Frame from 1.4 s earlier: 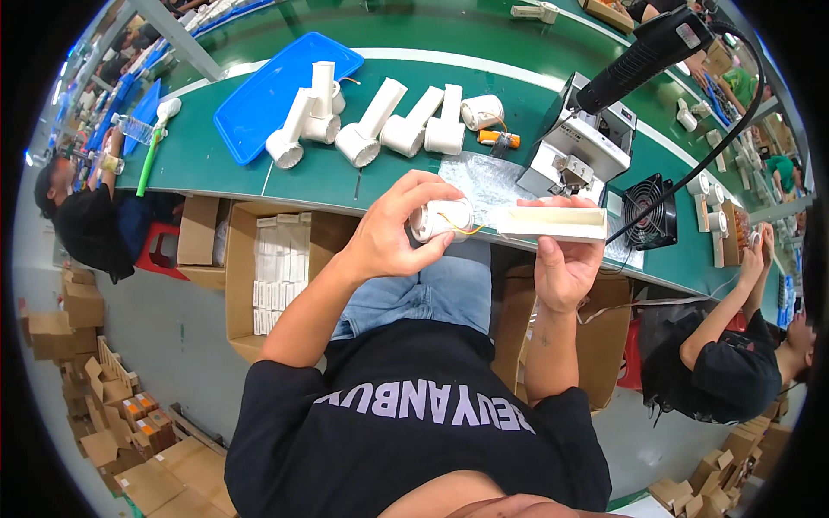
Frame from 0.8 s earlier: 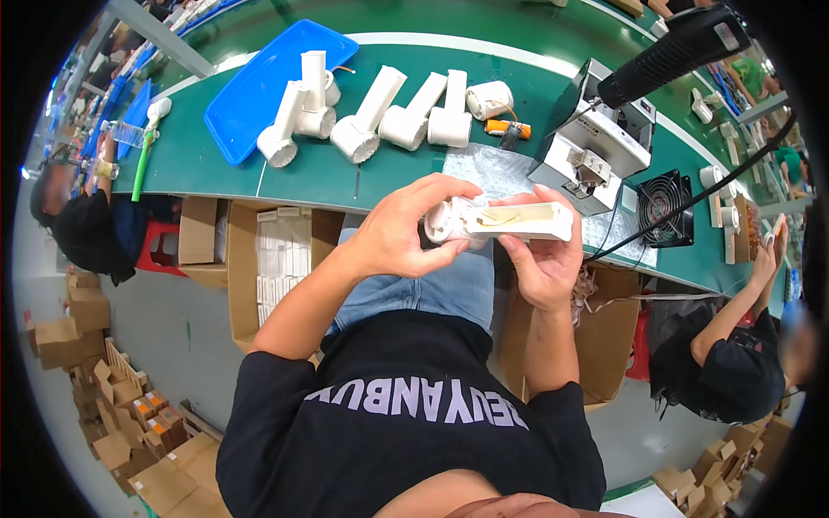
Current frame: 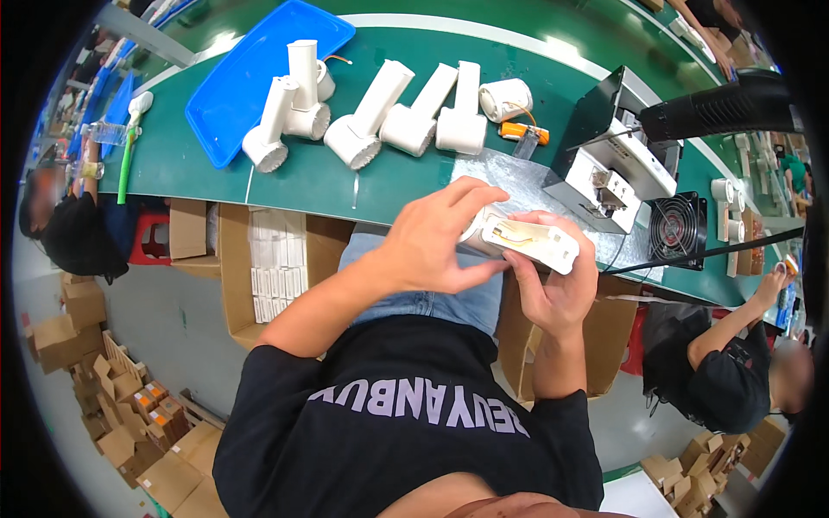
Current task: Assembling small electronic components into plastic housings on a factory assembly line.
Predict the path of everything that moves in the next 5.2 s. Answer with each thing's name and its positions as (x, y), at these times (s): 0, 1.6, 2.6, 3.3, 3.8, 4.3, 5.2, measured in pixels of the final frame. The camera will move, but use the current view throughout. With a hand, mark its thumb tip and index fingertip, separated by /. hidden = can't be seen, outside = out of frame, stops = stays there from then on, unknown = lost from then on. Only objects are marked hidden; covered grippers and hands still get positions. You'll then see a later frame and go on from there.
white plastic handle housing: (528, 241) (525, 210) (536, 219) (533, 218) (527, 209) (534, 215) (523, 203)
round white fan head with wire: (477, 233) (471, 202) (478, 210) (479, 210) (479, 207) (480, 210) (473, 202)
black electric screwdriver: (719, 109) (737, 149) (699, 211) (692, 213) (760, 201) (712, 237) (679, 214)
left hand: (496, 259)/(509, 206) (476, 183)/(483, 185) (472, 185)/(478, 188) (474, 181)/(474, 184) (467, 177)/(469, 181) (476, 183)/(475, 185) (468, 176)/(470, 178)

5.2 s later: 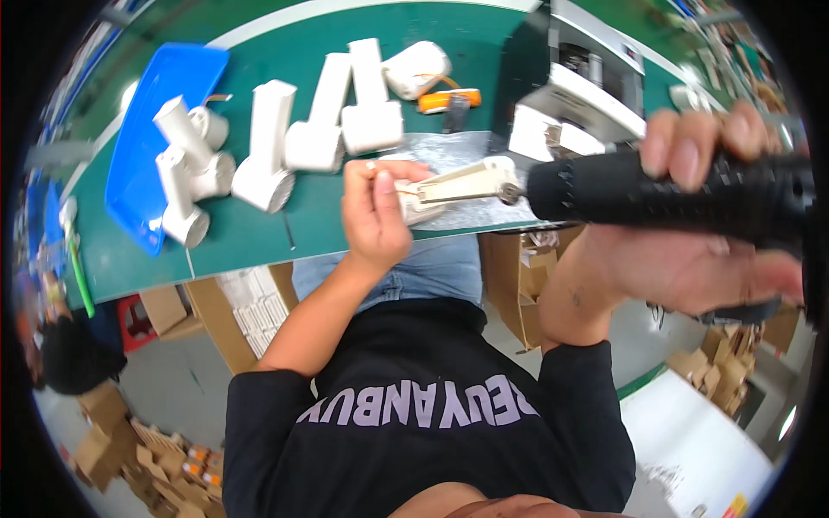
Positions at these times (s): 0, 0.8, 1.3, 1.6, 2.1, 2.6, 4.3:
white plastic handle housing: (464, 185) (482, 197) (478, 199) (475, 201) (451, 216) outside hidden
round white fan head with wire: (408, 203) (422, 208) (419, 211) (417, 212) (382, 213) hidden hidden
black electric screwdriver: (661, 192) (716, 232) (672, 180) (671, 193) (773, 280) (762, 247) (680, 201)
white handheld fan housing: (266, 149) (266, 149) (266, 149) (266, 149) (266, 149) (266, 149) (444, 208)
left hand: (392, 177)/(395, 176) (404, 185)/(407, 185) (404, 185)/(407, 184) (404, 183)/(408, 183) (377, 174)/(377, 178) outside (442, 218)/(426, 192)

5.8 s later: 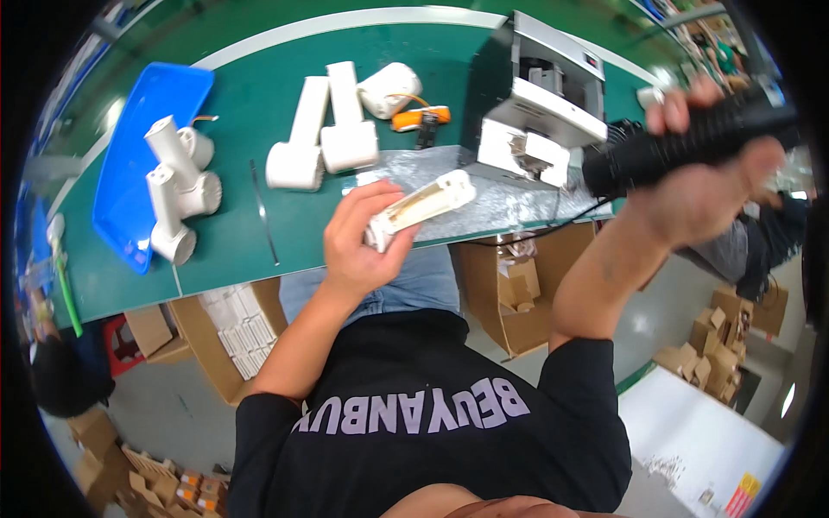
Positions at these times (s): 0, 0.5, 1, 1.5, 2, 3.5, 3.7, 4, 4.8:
black electric screwdriver: (686, 142) (631, 189) (624, 184) (735, 228) (688, 138) hidden (765, 165) (745, 220) (639, 189)
white handheld fan housing: (414, 210) (433, 214) (435, 213) (408, 208) (420, 193) (459, 210) (441, 212) (441, 215) (447, 215)
left hand: (414, 223)/(402, 198) (421, 229)/(410, 202) (423, 227)/(410, 199) (411, 221)/(388, 198) (416, 213)/(401, 205) (435, 226)/(430, 215) (433, 227)/(423, 219) (426, 229)/(413, 224) (410, 220)/(408, 223)
right hand: (790, 185)/(720, 87) (780, 274)/(730, 110) (766, 313)/(744, 129) unknown

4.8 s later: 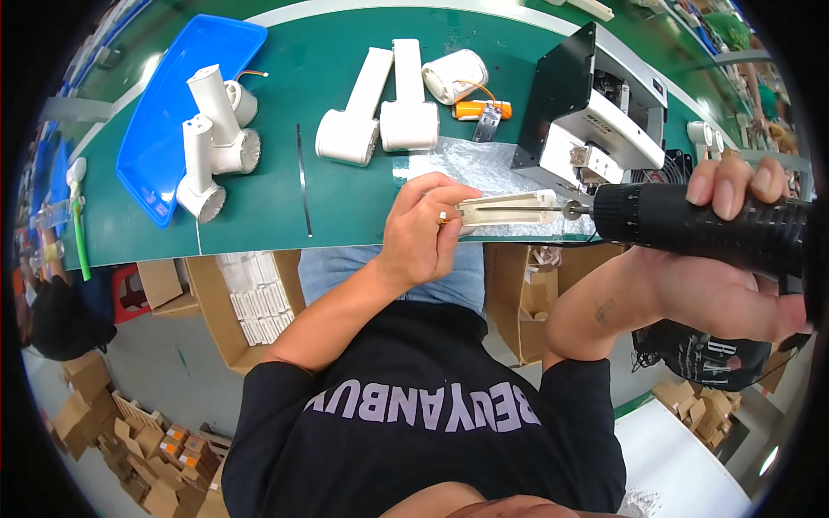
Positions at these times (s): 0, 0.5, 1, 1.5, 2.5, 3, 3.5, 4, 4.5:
black electric screwdriver: (700, 223) (690, 220) (689, 238) (684, 255) (759, 257) (774, 208) (752, 179) (731, 277) (695, 248)
white handheld fan housing: (495, 211) (496, 213) (498, 221) (485, 219) outside outside outside hidden hidden
white handheld fan housing: (198, 171) (198, 171) (198, 171) (198, 171) (198, 171) (186, 198) (475, 227) (484, 220) (476, 227)
left hand: (457, 210)/(455, 212) (454, 212)/(452, 213) (461, 221)/(455, 220) (432, 201)/(434, 206) (427, 2)/outside (211, 207)/(189, 196) (463, 248)/(451, 224) (474, 233)/(457, 220) (461, 234)/(458, 202)

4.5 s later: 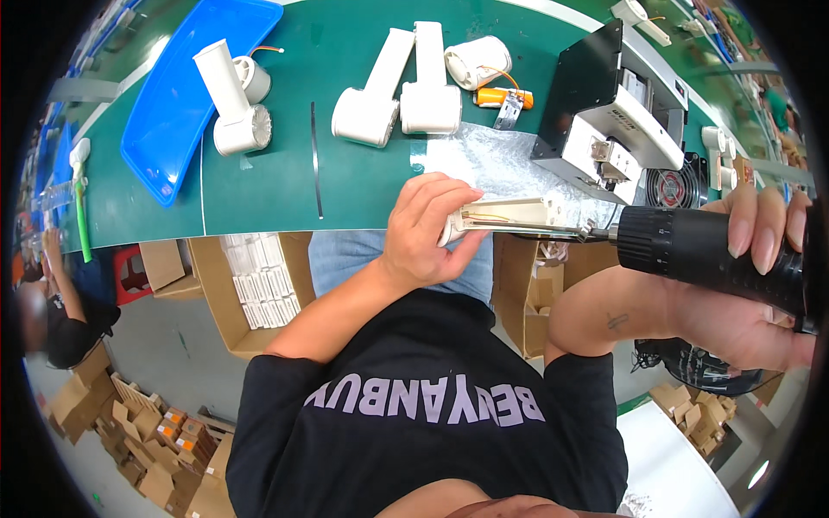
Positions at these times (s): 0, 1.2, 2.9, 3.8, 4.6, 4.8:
black electric screwdriver: (715, 251) (779, 287) (783, 317) (732, 278) (704, 238) (713, 244)
white handheld fan housing: (495, 216) (489, 213) (496, 207) (515, 218) (512, 216) (513, 211)
left hand: (477, 223)/(477, 190) (476, 221)/(472, 191) (474, 222)/(480, 207) (470, 203)/(487, 194) (468, 195)/(485, 190) (466, 190)/(485, 186)

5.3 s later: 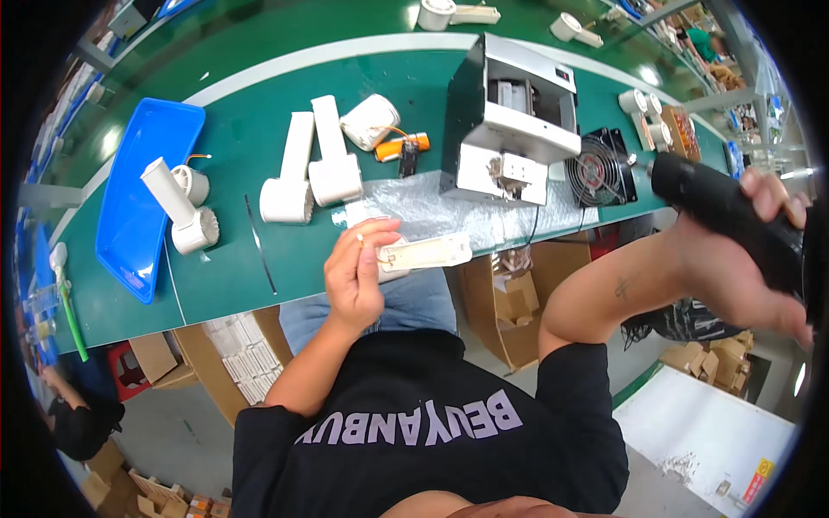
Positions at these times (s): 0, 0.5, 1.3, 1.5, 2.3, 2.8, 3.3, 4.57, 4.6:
black electric screwdriver: (728, 215) (642, 118) (584, 206) (584, 218) (681, 86) (668, 246) (604, 216) (709, 192) (704, 189)
white handheld fan housing: (417, 255) (413, 252) (420, 253) (420, 250) (399, 250) (422, 243) (425, 250) (336, 12) (339, 19)
left hand: (371, 237)/(394, 234) (364, 240)/(383, 239) (364, 242)/(386, 240) (368, 237)/(388, 237) (351, 240)/(374, 240) (369, 232)/(389, 233) (373, 238)/(391, 237) (324, 5)/(316, 10) (329, 9)/(321, 12)
right hand: (799, 337)/(779, 177) (734, 107)/(673, 55) (745, 284)/(709, 129) (733, 328)/(706, 159) (752, 103)/(704, 44) (784, 366)/(775, 163) (739, 383)/(682, 147) (784, 273)/(768, 120) (780, 279)/(765, 122)

